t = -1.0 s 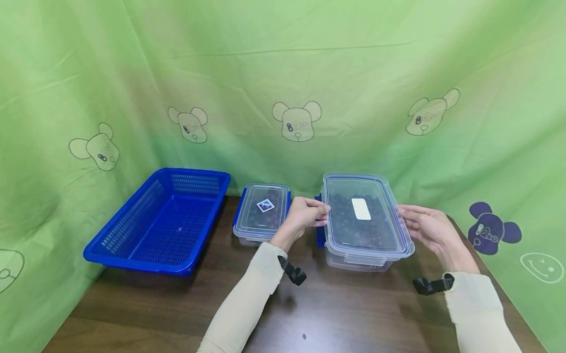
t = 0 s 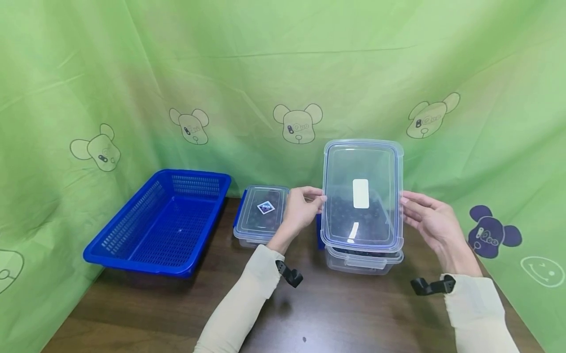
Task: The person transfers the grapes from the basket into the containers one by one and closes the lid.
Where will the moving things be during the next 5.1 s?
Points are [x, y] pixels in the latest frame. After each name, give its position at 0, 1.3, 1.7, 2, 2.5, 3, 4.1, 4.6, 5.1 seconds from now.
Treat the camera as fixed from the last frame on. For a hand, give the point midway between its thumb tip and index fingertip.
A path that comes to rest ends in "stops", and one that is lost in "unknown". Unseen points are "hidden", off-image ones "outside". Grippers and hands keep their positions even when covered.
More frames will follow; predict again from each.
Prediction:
large clear lid with blue seal: [362, 194] [379, 186] [373, 205] [369, 213] [362, 218] stops
left hand: [341, 195] [342, 194] [345, 201] [343, 207] stops
right hand: [416, 196] [420, 196] [424, 203] [421, 208] [408, 215] [404, 214] stops

